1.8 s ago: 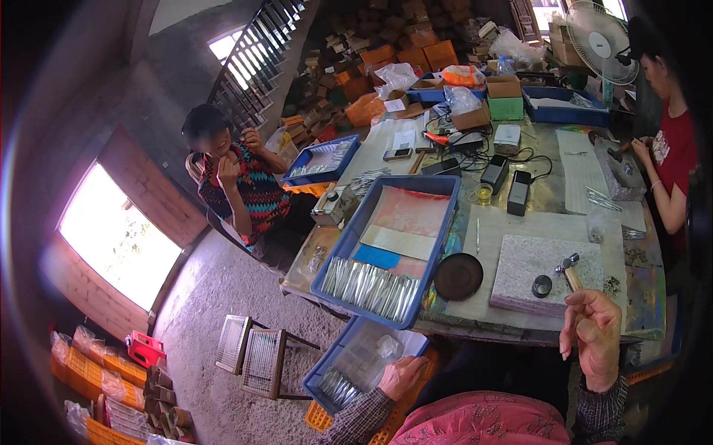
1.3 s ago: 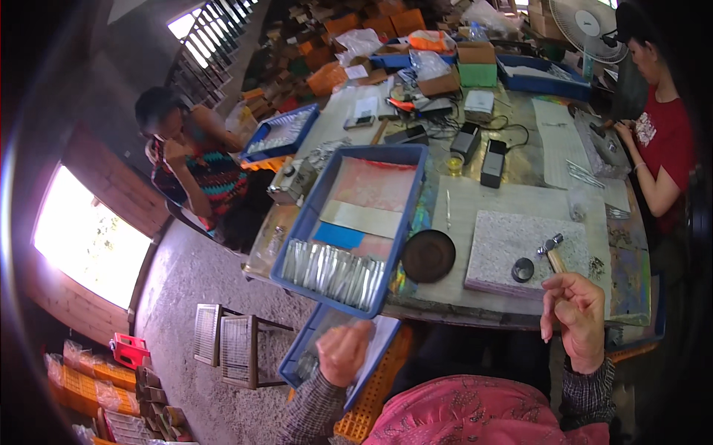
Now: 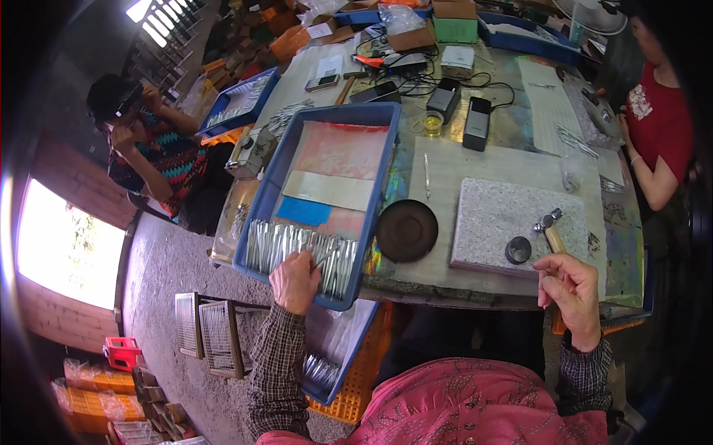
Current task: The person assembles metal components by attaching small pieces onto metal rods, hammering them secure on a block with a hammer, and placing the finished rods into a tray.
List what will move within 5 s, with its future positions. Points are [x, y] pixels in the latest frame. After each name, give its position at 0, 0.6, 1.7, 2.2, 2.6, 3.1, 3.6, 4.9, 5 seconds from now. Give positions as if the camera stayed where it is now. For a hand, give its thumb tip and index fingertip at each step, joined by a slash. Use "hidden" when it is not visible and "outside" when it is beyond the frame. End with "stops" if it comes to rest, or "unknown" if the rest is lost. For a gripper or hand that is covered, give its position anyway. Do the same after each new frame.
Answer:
slim silver metal rod: hidden [302, 252] [417, 250] [444, 237] [462, 236] [466, 244] [482, 266] [480, 262] [482, 255]
small metal tip piece: hidden hidden hidden hidden [595, 244] [542, 292] [511, 296] [511, 291] [512, 287]
left hand: [316, 270]/[309, 267] [304, 260]/[300, 248] [423, 261]/[422, 252] [453, 245]/[450, 238] [465, 246]/[461, 244] [479, 257]/[479, 251] [487, 272]/[490, 264] [489, 271]/[491, 261] [491, 265]/[493, 255]
right hand: [545, 279]/[538, 266] [593, 245]/[595, 239] [578, 262]/[581, 258] [586, 260]/[589, 254] [597, 257]/[600, 247] [546, 293]/[550, 288] [514, 301]/[518, 296] [513, 292]/[519, 290] [519, 292]/[527, 286]

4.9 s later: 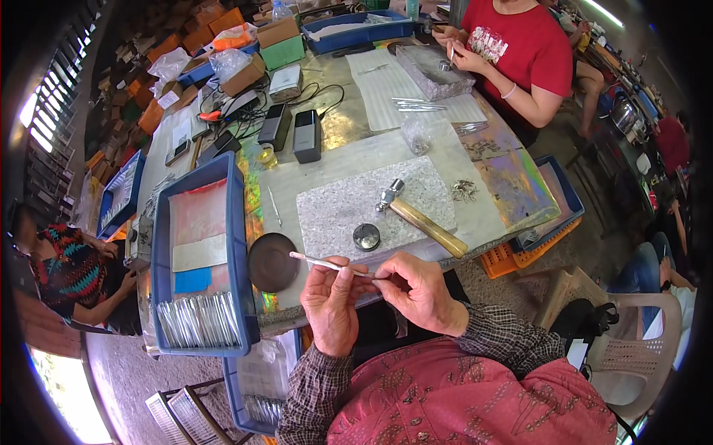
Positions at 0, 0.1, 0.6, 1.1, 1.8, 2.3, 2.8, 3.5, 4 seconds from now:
ball-peen hammer with wooden handle: [418, 220] [418, 220] [415, 218] [414, 218] [420, 212] [428, 215] [452, 210] [430, 227] [440, 216]
slim silver metal rod: [331, 266] [330, 259] [328, 228] [333, 228] [355, 236] [364, 233] [368, 229] [373, 229] [376, 225]
small metal tip piece: [377, 278] [375, 274] [361, 240] [363, 239] hidden hidden hidden hidden hidden
left hand: [344, 270]/[343, 260] [342, 263]/[342, 254] [347, 231]/[345, 231] [348, 231]/[347, 228] [363, 237]/[357, 239] [368, 239]/[364, 230] stops
right hand: [380, 277]/[384, 273] [386, 275]/[389, 267] [437, 248]/[436, 220] [434, 246]/[434, 218] [439, 234]/[439, 211] [453, 248]/[452, 216] [478, 254]/[478, 199] [462, 256]/[454, 219] [474, 257]/[469, 216]

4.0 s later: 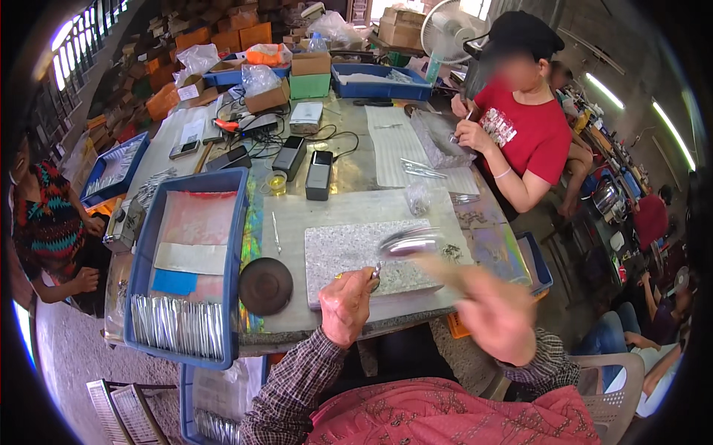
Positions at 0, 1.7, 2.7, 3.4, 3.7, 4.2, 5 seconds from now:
ball-peen hammer with wooden handle: [443, 270] [406, 266] [404, 267] [403, 269] [408, 273] stops
slim silver metal rod: [375, 271] [265, 275] [260, 288] stops
slim silver metal rod: hidden hidden hidden hidden [188, 329] [222, 304] [308, 281]
left hand: [371, 283]/[371, 273] [268, 291]/[263, 282] [212, 333]/[205, 331] [205, 334]/[202, 332] [198, 330]/[194, 330] [224, 303]/[225, 298] [315, 283]/[314, 281]
right hand: [466, 305]/[469, 273] [421, 290]/[423, 268] [420, 292]/[422, 268] [416, 295]/[423, 270] [455, 269]/[459, 257] [447, 269]/[449, 266] [439, 266]/[442, 264]

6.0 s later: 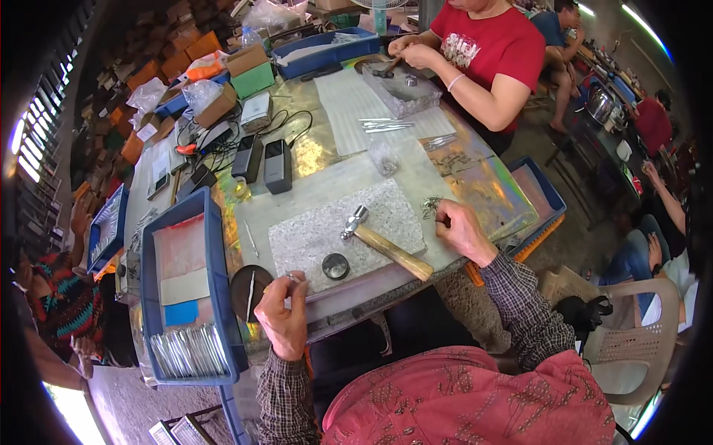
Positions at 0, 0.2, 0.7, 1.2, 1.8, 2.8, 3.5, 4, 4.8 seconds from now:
ball-peen hammer with wooden handle: [383, 246] [383, 246] [383, 246] [383, 246] [383, 246] [381, 242] [390, 228] [382, 255] [389, 262]
slim silver metal rod: [294, 279] [295, 277] [300, 288] [315, 296] [312, 299] [308, 257] [333, 259] [340, 257] [342, 258]
small metal tip piece: hidden [434, 211] [383, 289] [357, 310] [359, 304] [335, 267] hidden hidden hidden
left hand: [302, 286]/[297, 286] [304, 284]/[299, 282] [316, 293]/[317, 286] [324, 301]/[327, 291] [329, 302]/[328, 293] [324, 260]/[321, 264] [339, 267]/[334, 259] stops
right hand: [441, 225]/[444, 219] [444, 223]/[440, 214] [390, 290]/[389, 284] [365, 310]/[365, 302] [362, 306]/[367, 303] [409, 271]/[404, 241] [415, 249]/[412, 226] [418, 283]/[410, 252] [423, 289]/[407, 254]

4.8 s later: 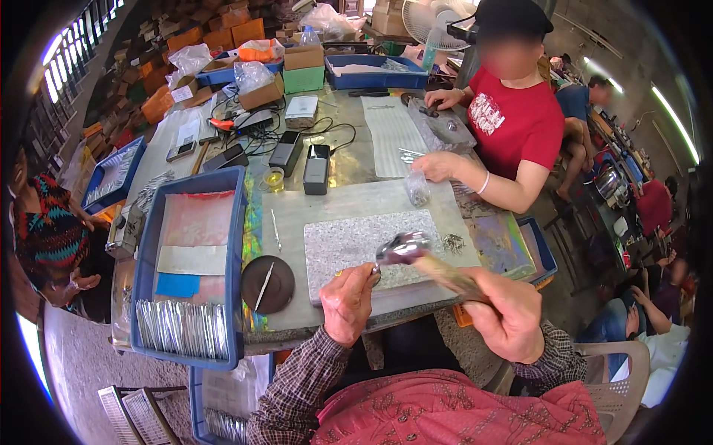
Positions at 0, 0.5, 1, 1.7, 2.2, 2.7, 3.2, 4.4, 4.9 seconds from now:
ball-peen hammer with wooden handle: [443, 275] [494, 265] [444, 261] [439, 264] [420, 251] [410, 254] stops
slim silver metal rod: [375, 268] [377, 263] [376, 265] [345, 255] [281, 274] [259, 288] [262, 293] [274, 276] [267, 284]
left hand: [374, 276]/[372, 264] [373, 275]/[372, 264] [376, 275]/[373, 264] [359, 267]/[358, 260] [293, 280]/[298, 271] [269, 292]/[270, 282] [269, 297]/[272, 284] [265, 296]/[264, 292] [250, 321]/[250, 313]
right hand: [463, 302]/[462, 270] [480, 301]/[481, 264] [468, 290]/[465, 263] [457, 287]/[457, 265] [439, 272]/[441, 252] [429, 277]/[431, 255] stops

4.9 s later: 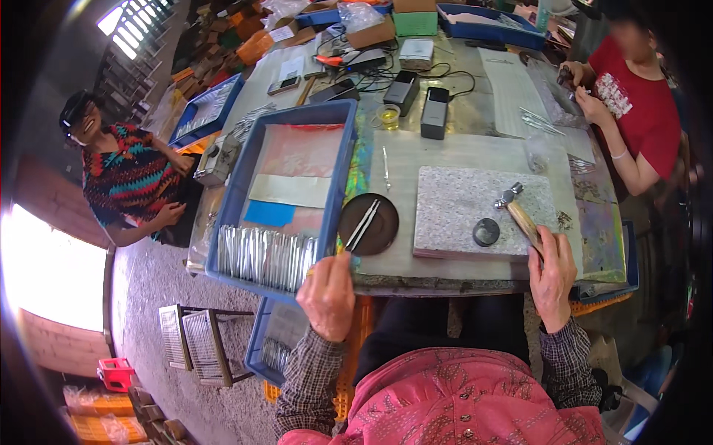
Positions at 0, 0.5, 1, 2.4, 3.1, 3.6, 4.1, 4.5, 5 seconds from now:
slim silver metal rod: hidden hidden hidden [273, 258] [403, 226] [418, 232] [414, 237] stops
left hand: [340, 263]/[342, 254] [267, 267]/[260, 259] [273, 265]/[268, 262] [276, 261]/[272, 253] [416, 235]/[414, 229] [429, 241]/[428, 237] [426, 247]/[425, 243] stops

